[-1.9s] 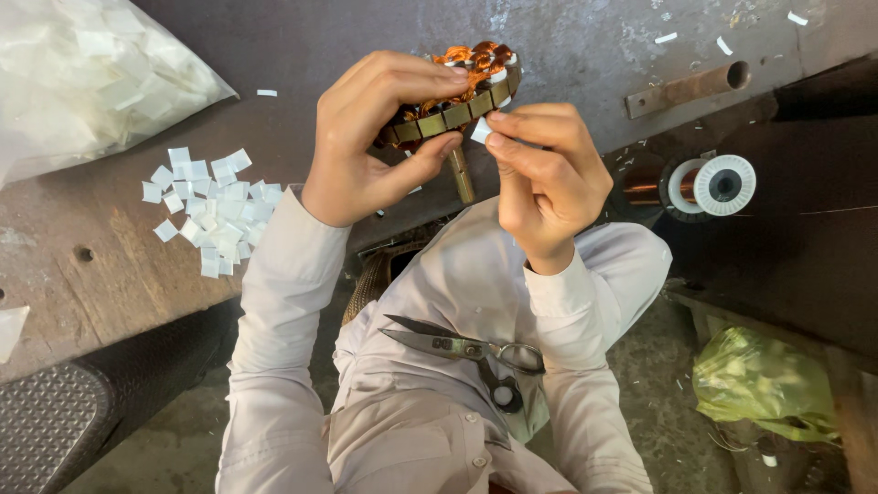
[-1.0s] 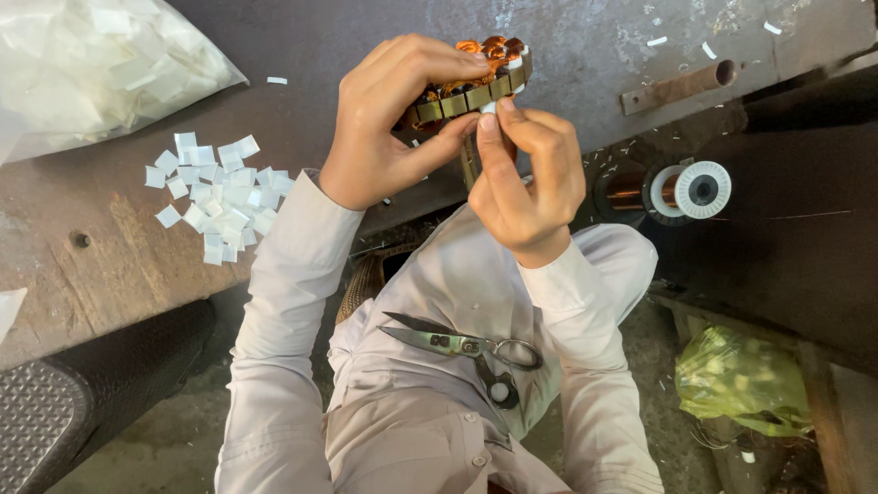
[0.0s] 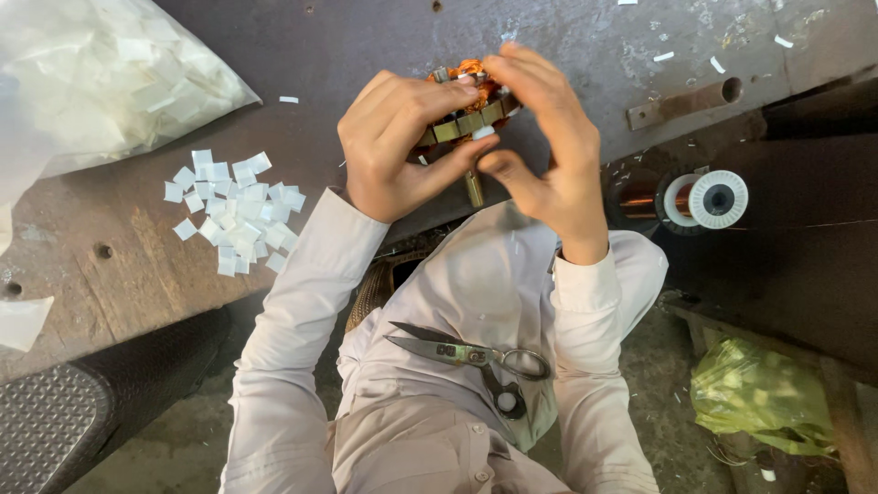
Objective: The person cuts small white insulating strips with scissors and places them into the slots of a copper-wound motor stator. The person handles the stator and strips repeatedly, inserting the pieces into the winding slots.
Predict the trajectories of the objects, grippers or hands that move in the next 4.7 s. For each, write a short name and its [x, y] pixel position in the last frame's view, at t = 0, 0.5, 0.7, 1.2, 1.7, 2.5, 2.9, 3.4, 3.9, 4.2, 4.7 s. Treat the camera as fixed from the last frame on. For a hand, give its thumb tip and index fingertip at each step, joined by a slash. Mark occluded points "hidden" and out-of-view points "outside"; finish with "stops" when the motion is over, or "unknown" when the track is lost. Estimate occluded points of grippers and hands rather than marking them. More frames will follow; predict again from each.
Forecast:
copper-wound motor stator: [462, 114] [455, 112] [458, 123] [462, 91] [459, 93] [467, 109] [468, 109] [479, 103] [474, 101] [455, 106] [444, 121]
small white insulating strip: [483, 133] [471, 109] hidden hidden hidden hidden hidden hidden hidden hidden hidden
small white insulating strip: [276, 262] [276, 262] [276, 262] [276, 262] [273, 238] [520, 130] [493, 133] [495, 130] [491, 119] [482, 123] hidden
left hand: [493, 137]/[464, 97] [488, 130]/[461, 99] [482, 139]/[470, 103] [491, 89]/[473, 76] [490, 94]/[468, 79] [459, 139]/[473, 91] [463, 137]/[466, 94] [467, 132]/[468, 98] [472, 130]/[474, 89] [481, 160]/[457, 97] [455, 139]/[441, 102]
right hand: [472, 162]/[505, 84] [465, 156]/[490, 82] [470, 148]/[489, 86] [269, 239]/[247, 228] [277, 249]/[263, 238] [522, 138]/[531, 132] [506, 139]/[503, 141] [513, 136]/[506, 139] [502, 140]/[488, 127] [504, 135]/[489, 120] [447, 147]/[485, 81]

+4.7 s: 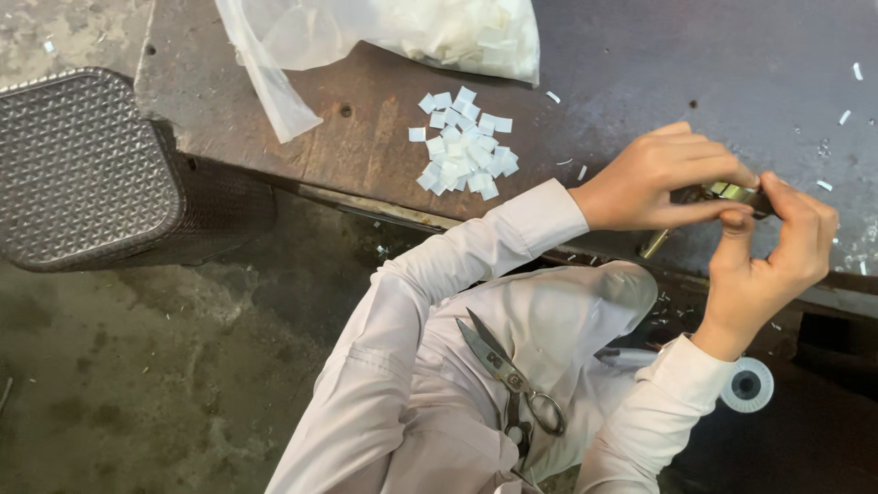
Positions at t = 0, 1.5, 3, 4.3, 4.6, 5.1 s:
copper-wound motor stator: [727, 193] [720, 194] [727, 213] [733, 217] [738, 215] [725, 220]
left hand: [732, 209]/[756, 181] [725, 217]/[740, 180] [702, 223]/[739, 198] [713, 225]/[733, 206] [718, 230]/[740, 207] [711, 241]/[729, 217]
right hand: [720, 211]/[764, 185] [421, 188]/[417, 178] [727, 249]/[738, 250] [726, 245]/[736, 250] [737, 245]/[748, 252] [732, 249]/[736, 256]

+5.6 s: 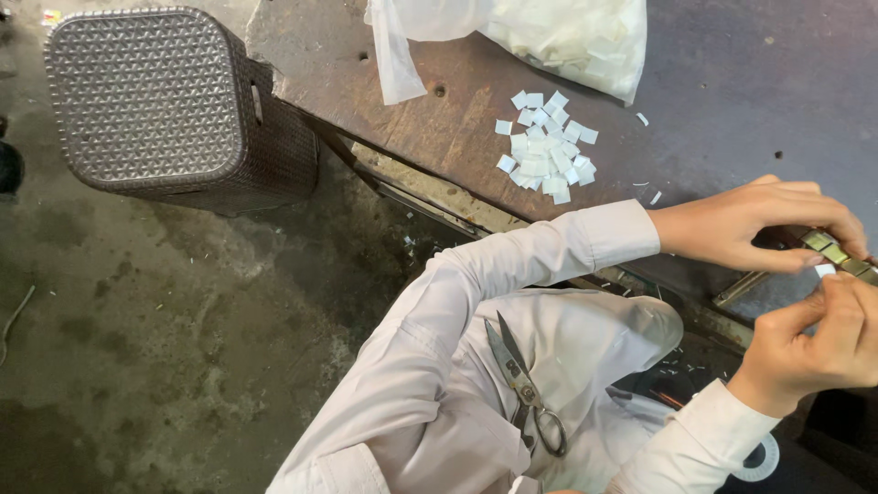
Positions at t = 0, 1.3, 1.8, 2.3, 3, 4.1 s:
copper-wound motor stator: [827, 248] [850, 264] stops
small white insulating strip: [825, 270] [845, 298] [844, 292] [845, 290] [850, 291] [835, 286]
right hand: [841, 296]/[830, 282] [841, 308]/[847, 312] [838, 302]/[851, 304] [839, 301]/[852, 304] [850, 301]/[857, 303] [818, 306]/[839, 294]

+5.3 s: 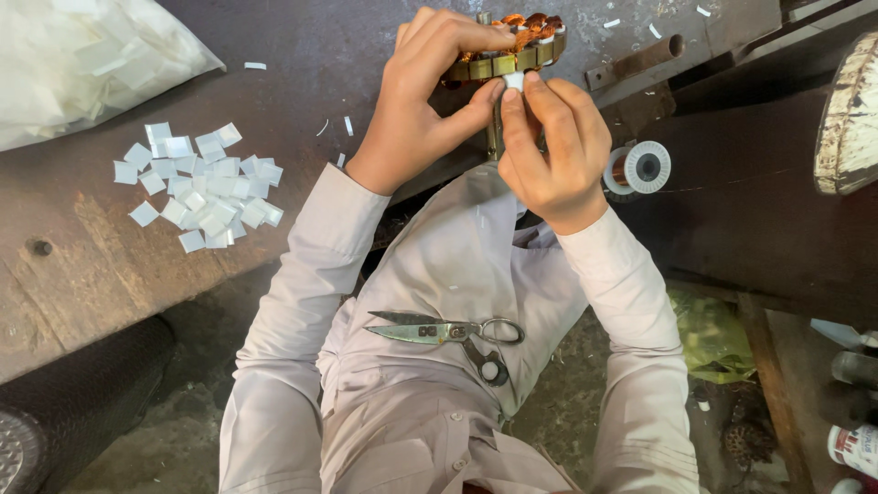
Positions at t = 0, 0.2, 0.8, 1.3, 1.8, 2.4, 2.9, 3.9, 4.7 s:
copper-wound motor stator: [502, 54] [502, 53] [511, 50] [508, 56] [509, 58] [506, 59] [513, 57] [495, 72] [492, 40]
left hand: [496, 87]/[501, 42] [499, 83]/[498, 43] [504, 84]/[506, 37] [507, 90]/[507, 46] [504, 91]/[505, 48] [503, 91]/[506, 47] [506, 99]/[514, 59] [517, 105]/[497, 55] [511, 85]/[493, 37]
right hand: [522, 112]/[516, 90] [521, 105]/[517, 86] [521, 105]/[521, 83] [528, 123]/[524, 94] [531, 116]/[525, 90] [522, 118]/[519, 90] [526, 109]/[522, 94] [519, 91]/[524, 29] [484, 102]/[522, 24]

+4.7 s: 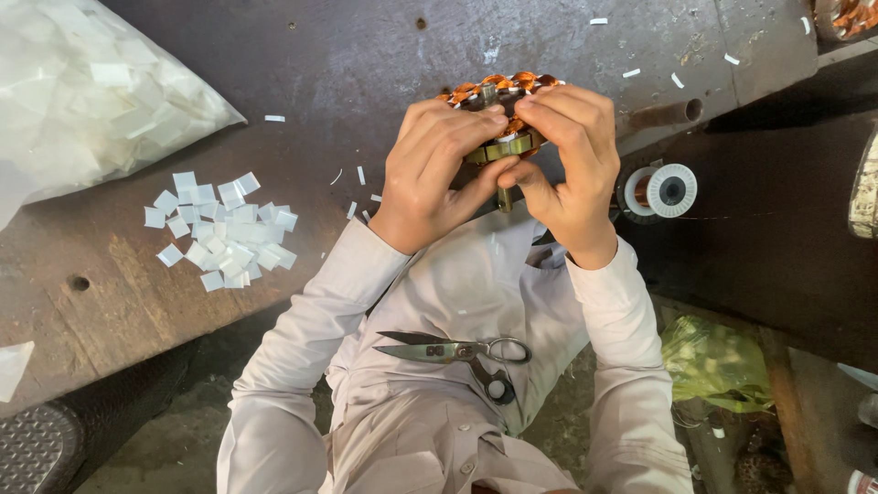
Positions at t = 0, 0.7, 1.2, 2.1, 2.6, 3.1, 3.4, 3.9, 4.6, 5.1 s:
small white insulating strip: hidden hidden hidden hidden hidden [528, 184] [527, 149] [528, 156] [516, 150] [516, 151]
left hand: [513, 159]/[496, 125] [515, 169]/[503, 132] [512, 166]/[490, 130] [521, 146]/[508, 105] [510, 150]/[495, 108] [497, 157]/[491, 117] [496, 159]/[489, 121] [499, 160]/[497, 121] [506, 160]/[502, 116] [501, 161]/[506, 115]
right hand: [488, 174]/[525, 106] [491, 187]/[526, 108] [527, 159]/[527, 115] [316, 219]/[286, 214] [308, 214]/[296, 208] [520, 182]/[523, 168] [535, 155]/[546, 151] [536, 160]/[541, 160] [525, 159]/[518, 159] [519, 168]/[513, 158]

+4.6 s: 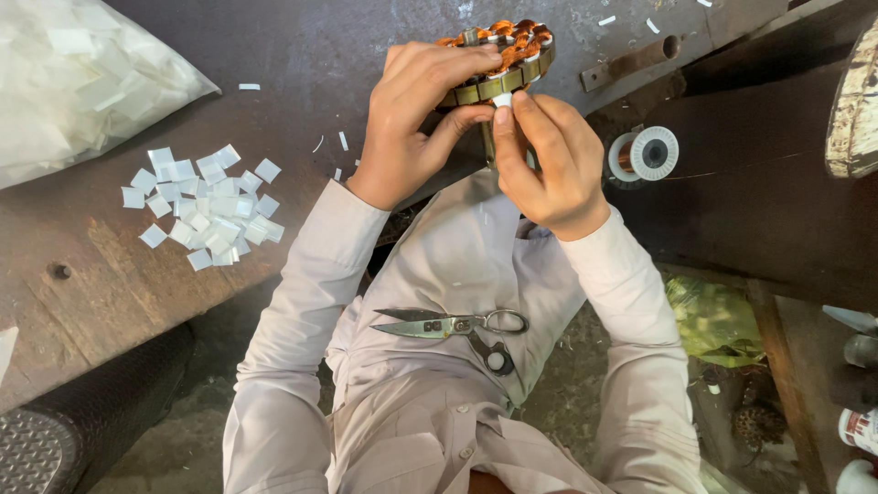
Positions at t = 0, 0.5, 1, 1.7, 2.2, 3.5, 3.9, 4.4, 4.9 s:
copper-wound motor stator: [494, 67] [493, 68] [484, 67] [488, 75] [481, 82] [482, 94] [474, 88] [474, 72] [490, 53]
small white insulating strip: [502, 100] [502, 101] [501, 99] [510, 108] [504, 127] hidden hidden hidden hidden
left hand: [493, 112]/[485, 61] [487, 113]/[489, 60] [483, 111]/[486, 63] [482, 122]/[489, 73] [505, 141]/[487, 82] [466, 120]/[474, 87] [472, 125]/[471, 78] [473, 113]/[465, 64] [502, 90]/[466, 42]
right hand: [512, 110]/[505, 108] [506, 121]/[500, 108] [504, 113]/[504, 119] [511, 127]/[501, 115] [483, 154]/[518, 58] [494, 122]/[513, 46] [494, 110]/[505, 109] [512, 110]/[503, 94] [268, 233]/[242, 199]

